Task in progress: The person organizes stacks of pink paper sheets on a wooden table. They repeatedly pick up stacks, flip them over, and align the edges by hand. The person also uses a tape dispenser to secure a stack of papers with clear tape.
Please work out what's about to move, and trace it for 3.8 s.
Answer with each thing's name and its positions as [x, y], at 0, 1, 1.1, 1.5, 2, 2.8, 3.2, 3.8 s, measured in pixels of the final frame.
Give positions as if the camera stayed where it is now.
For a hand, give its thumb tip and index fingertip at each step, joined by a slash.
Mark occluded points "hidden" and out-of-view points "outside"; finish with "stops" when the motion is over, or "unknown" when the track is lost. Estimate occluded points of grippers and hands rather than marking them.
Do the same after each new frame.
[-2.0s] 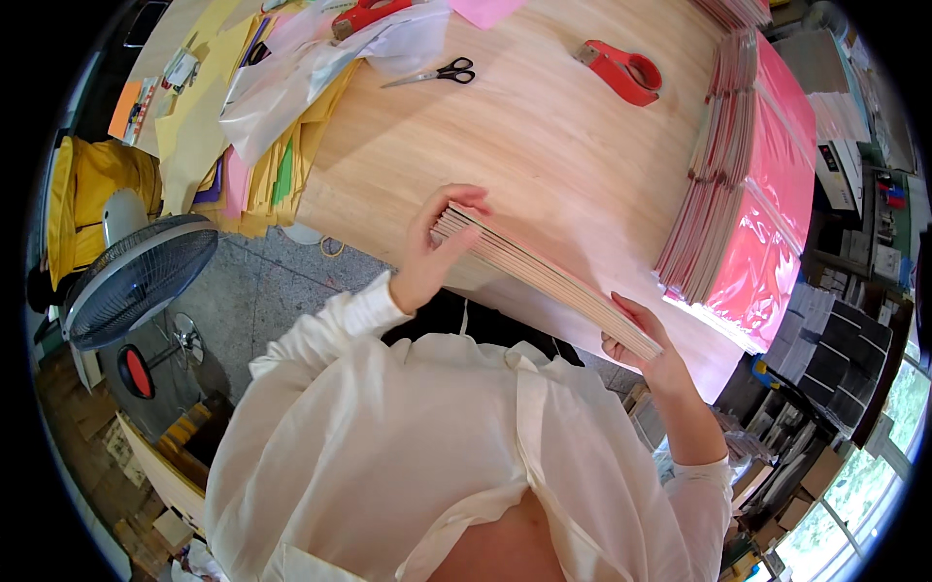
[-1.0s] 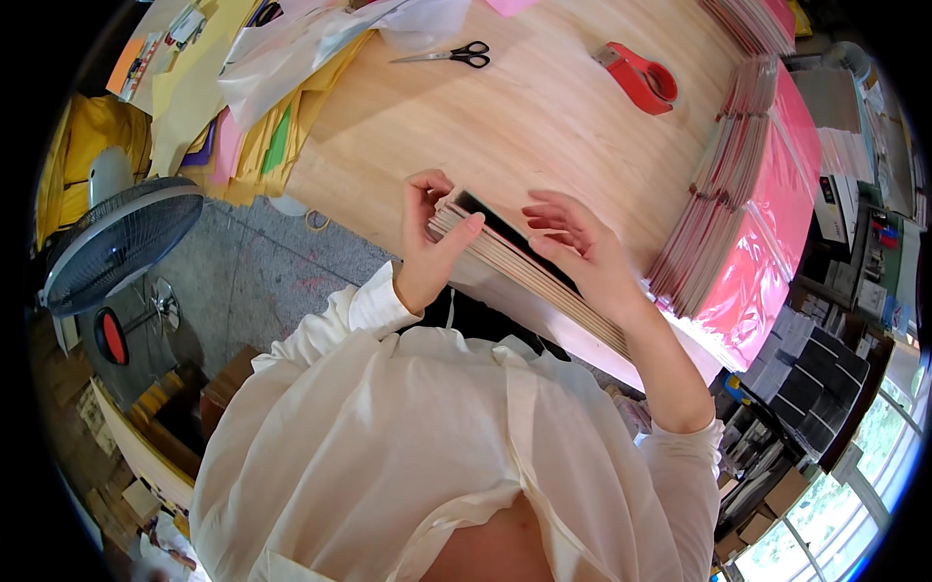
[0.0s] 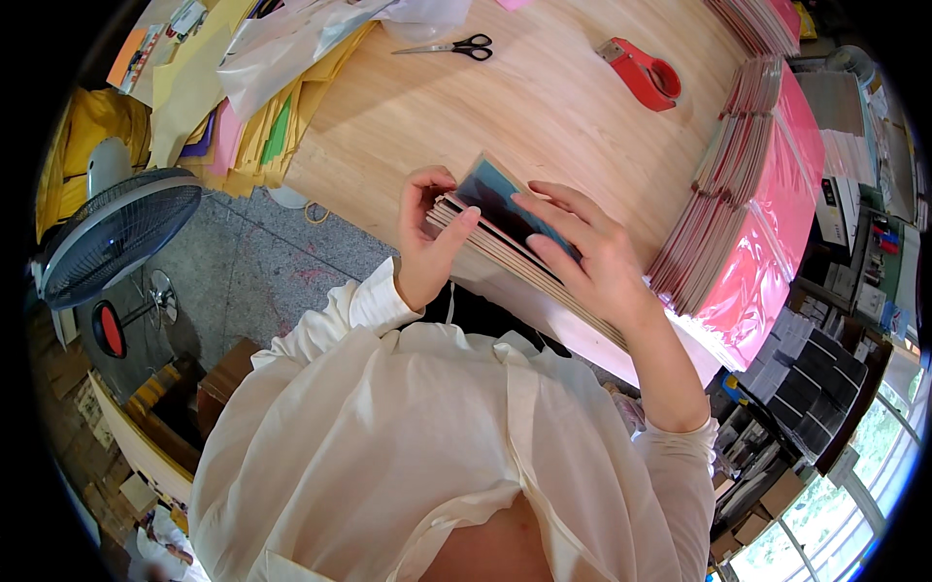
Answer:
thin stack of wrapped pink paper: [524, 259] [525, 252] [524, 255] [522, 256] [523, 261] [515, 258] [515, 261] [532, 276]
left hand: [472, 212]/[454, 182] [471, 216]/[448, 167] [470, 217]/[448, 167] [466, 218]/[452, 168] [464, 222]/[449, 174] [461, 228]/[450, 169] [462, 231]/[448, 163] [466, 245]/[465, 216]
right hand: [542, 233]/[521, 204] [532, 235]/[515, 199] [526, 247]/[510, 207] [518, 255]/[508, 211] [532, 238]/[509, 207] [518, 271]/[496, 232] [521, 278]/[502, 203] [634, 300]/[623, 294]

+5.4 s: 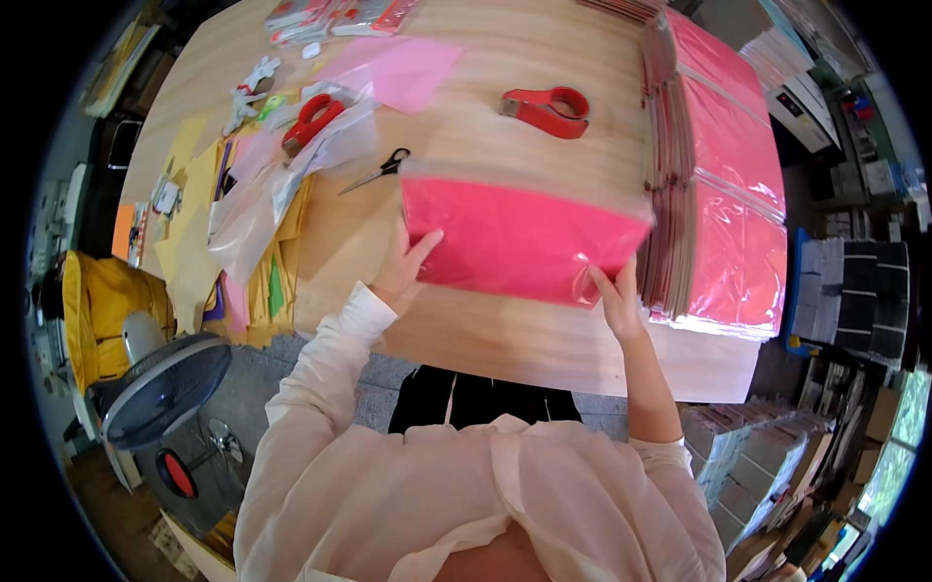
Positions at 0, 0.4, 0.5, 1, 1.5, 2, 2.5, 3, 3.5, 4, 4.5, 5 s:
left hand: [440, 233]/[428, 211] [455, 222]/[429, 199] [466, 214]/[440, 177] [480, 198]/[466, 164] [753, 489]/[770, 471] outside unknown
right hand: [594, 264]/[601, 243] [577, 246]/[595, 238] [578, 244]/[598, 239] [579, 337]/[600, 309] outside outside unknown

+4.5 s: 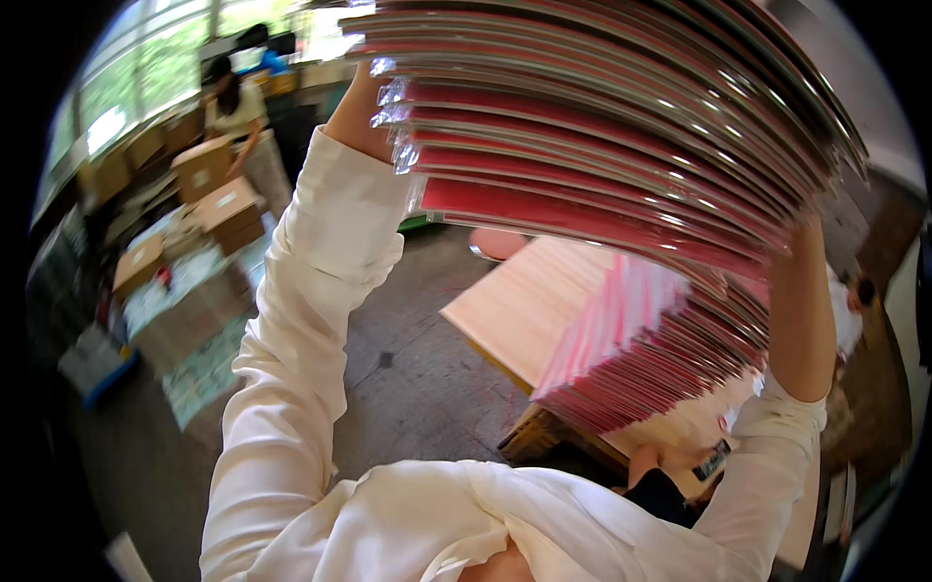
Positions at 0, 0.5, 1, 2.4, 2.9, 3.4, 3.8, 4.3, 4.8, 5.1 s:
thick stack of wrapped pink paper: [604, 124] [86, 445] hidden hidden hidden hidden hidden hidden hidden hidden
right hand: [812, 120]/[762, 82] [69, 359]/[70, 357] unknown

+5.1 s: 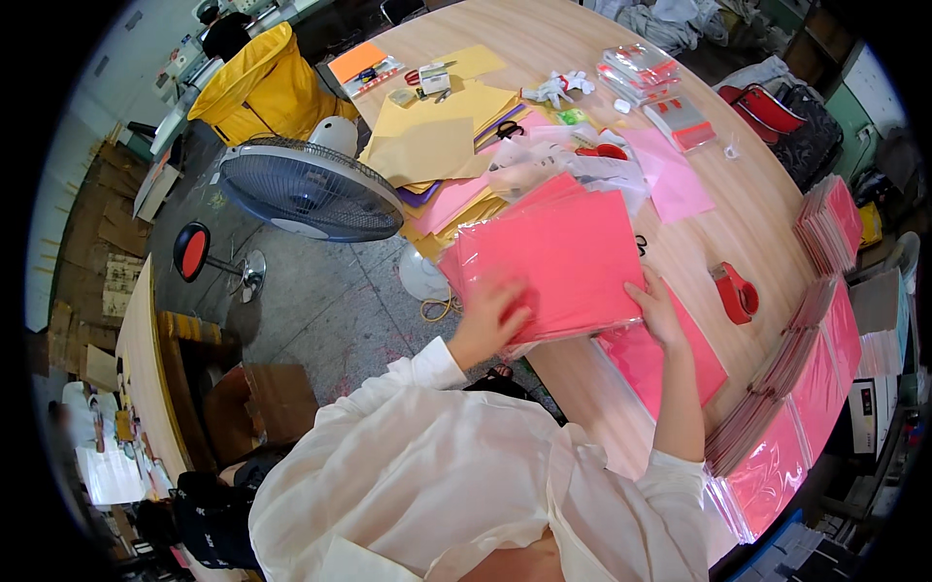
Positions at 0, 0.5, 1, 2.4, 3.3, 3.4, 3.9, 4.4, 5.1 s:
thin stack of wrapped pink paper: [663, 364] [663, 364] [658, 354] [637, 407] [686, 352] [688, 348] [695, 342] [696, 345] [703, 341]
thick stack of wrapped pink paper: [521, 240] [521, 240] [521, 240] [521, 240] [521, 240] [521, 240] [521, 240] [521, 240] [537, 269]
few wrapped pink paper packs: [550, 269] [635, 398] hidden hidden hidden hidden hidden hidden hidden
left hand: [519, 310]/[514, 272] [593, 369]/[595, 328] [620, 314]/[620, 289] [612, 355]/[617, 342] [660, 326]/[645, 306] [661, 321]/[647, 302] [678, 317]/[670, 301] [689, 326]/[681, 284] [481, 293]/[477, 289]
right hand: [630, 283]/[627, 263] [654, 463]/[663, 450] [672, 410]/[684, 412] [662, 448]/[678, 447] [705, 385]/[713, 392] [707, 381]/[716, 389] [713, 376]/[721, 384] [713, 376]/[745, 388] [582, 219]/[594, 205]

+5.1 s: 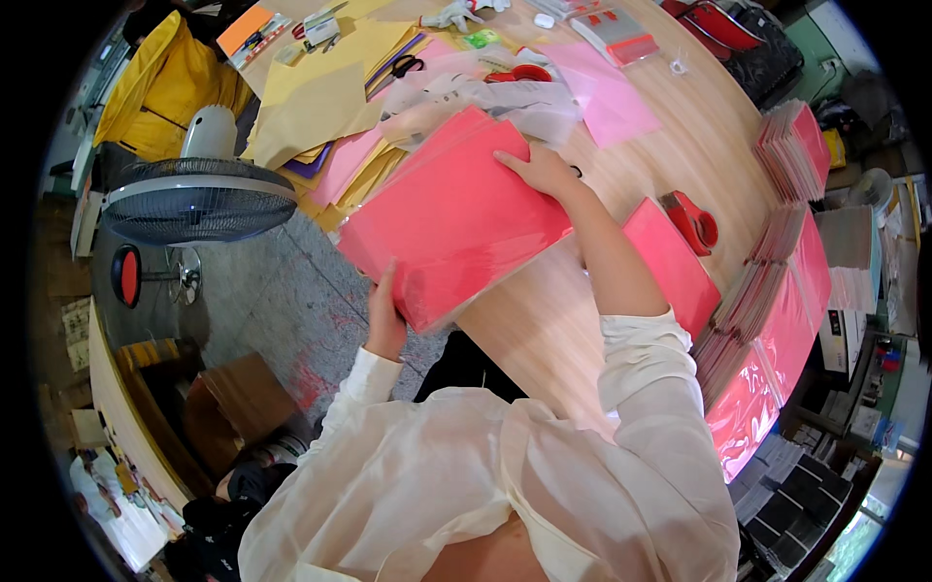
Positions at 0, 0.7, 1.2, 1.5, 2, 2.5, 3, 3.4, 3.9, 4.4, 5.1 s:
thick stack of wrapped pink paper: [454, 221] [458, 250] [450, 278] [445, 275] [460, 296] [574, 414] [576, 430] [580, 423] [595, 420] [617, 441] [604, 438]
left hand: [393, 264]/[390, 256] [396, 273]/[393, 266] [362, 275]/[374, 277] [357, 271]/[373, 272] [370, 284]/[385, 285] [567, 350]/[556, 354] [576, 362]/[569, 366] [556, 356]/[571, 348] [541, 336]/[566, 331] [567, 412]/[589, 361] [576, 387]/[591, 353]
right hand: [498, 159]/[514, 138] [512, 192]/[532, 189] [517, 246]/[523, 236] [506, 253]/[514, 241] [531, 272]/[529, 263] [641, 415]/[619, 416] [647, 439]/[622, 443] [667, 451]/[646, 429] [683, 472]/[666, 428] [648, 496]/[682, 454] [653, 480]/[681, 455]

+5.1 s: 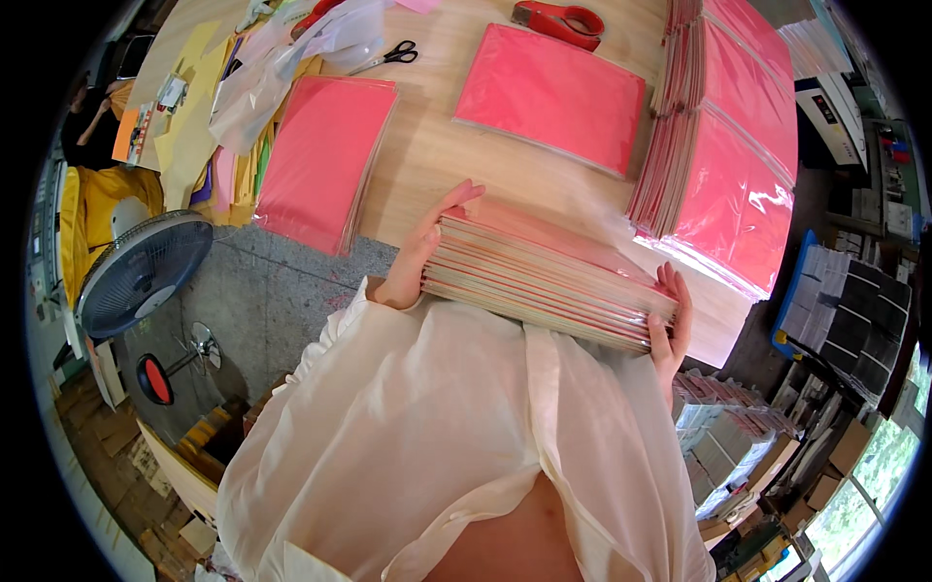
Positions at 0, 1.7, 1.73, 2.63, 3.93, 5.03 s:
left hand: [436, 224]/[470, 186] [399, 217]/[438, 221] [399, 216]/[439, 221] [401, 225]/[438, 210] [395, 228]/[437, 222] [392, 237]/[434, 217]
right hand: [649, 315]/[677, 272] [515, 249]/[499, 195] [515, 248]/[499, 196] [526, 224]/[503, 198] [531, 214]/[494, 195] [526, 226]/[493, 204]

